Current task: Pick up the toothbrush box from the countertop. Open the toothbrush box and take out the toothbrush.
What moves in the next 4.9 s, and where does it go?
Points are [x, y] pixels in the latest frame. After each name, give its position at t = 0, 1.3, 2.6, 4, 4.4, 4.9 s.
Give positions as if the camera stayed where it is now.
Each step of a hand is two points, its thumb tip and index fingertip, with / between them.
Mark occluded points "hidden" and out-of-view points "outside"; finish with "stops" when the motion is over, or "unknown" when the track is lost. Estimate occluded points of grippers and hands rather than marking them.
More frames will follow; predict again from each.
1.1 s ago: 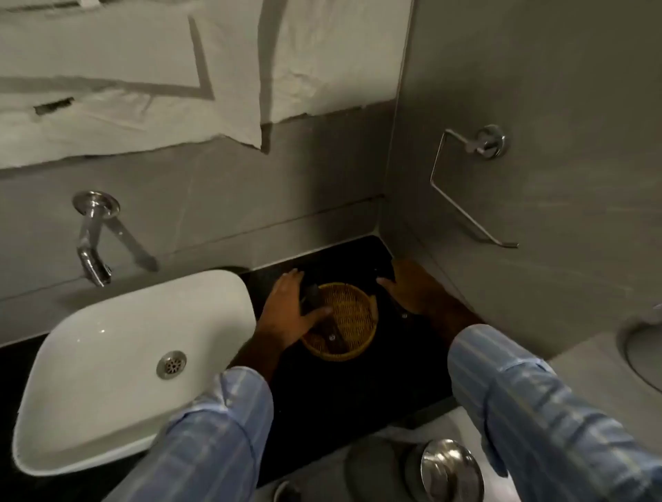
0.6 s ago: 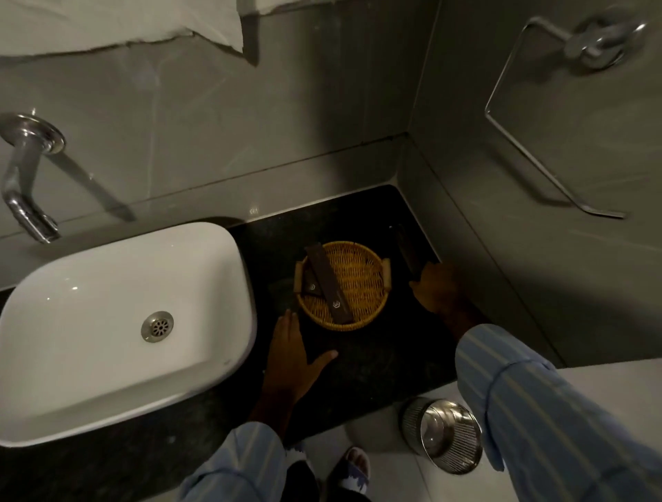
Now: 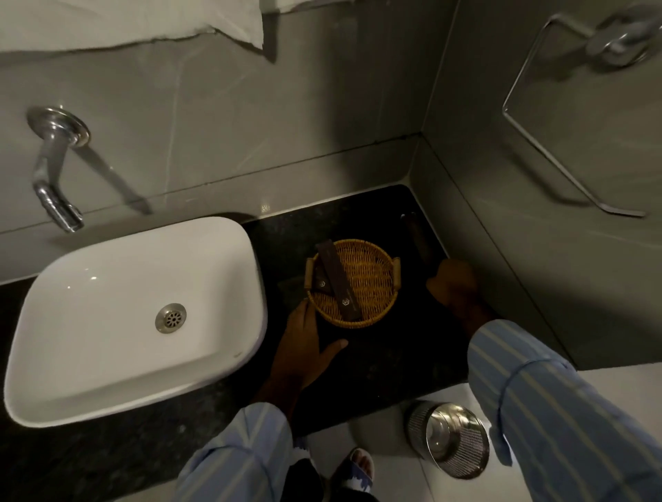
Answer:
long dark brown toothbrush box: [426, 250] [493, 58] outside outside outside outside
small toothpaste tube with red cap: hidden hidden hidden [406, 34] [384, 47] [343, 99]
left hand: [349, 336]/[318, 293] outside outside [411, 36]/[423, 35] [397, 30]/[393, 25] [353, 78]/[360, 78]
right hand: [436, 278]/[442, 279] [548, 142]/[548, 114] outside outside outside outside

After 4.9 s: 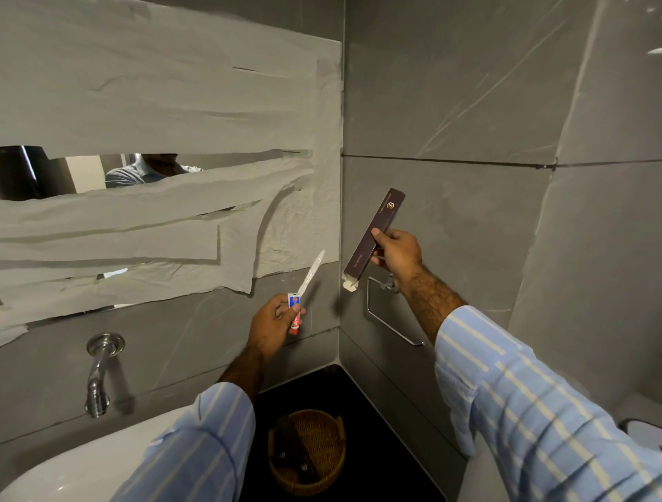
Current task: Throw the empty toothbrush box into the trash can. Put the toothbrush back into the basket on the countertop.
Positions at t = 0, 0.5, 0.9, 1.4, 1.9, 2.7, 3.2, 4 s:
long dark brown toothbrush box: [374, 236] [379, 349] [412, 463] outside outside outside outside hidden
white toothbrush: [304, 285] [339, 350] [374, 444] outside outside [396, 475] [367, 430] [327, 416]
small toothpaste tube with red cap: [295, 312] [336, 377] [370, 474] outside outside outside [339, 412] [310, 431]
left hand: [298, 305]/[300, 305] [341, 377]/[340, 378] [376, 471]/[374, 470] outside outside outside [339, 419]/[335, 411] [310, 419]/[307, 417]
right hand: [375, 233]/[373, 236] [381, 343]/[381, 358] [415, 447]/[415, 455] outside outside [434, 501]/[432, 501] [361, 421]/[361, 419] [326, 400]/[329, 408]

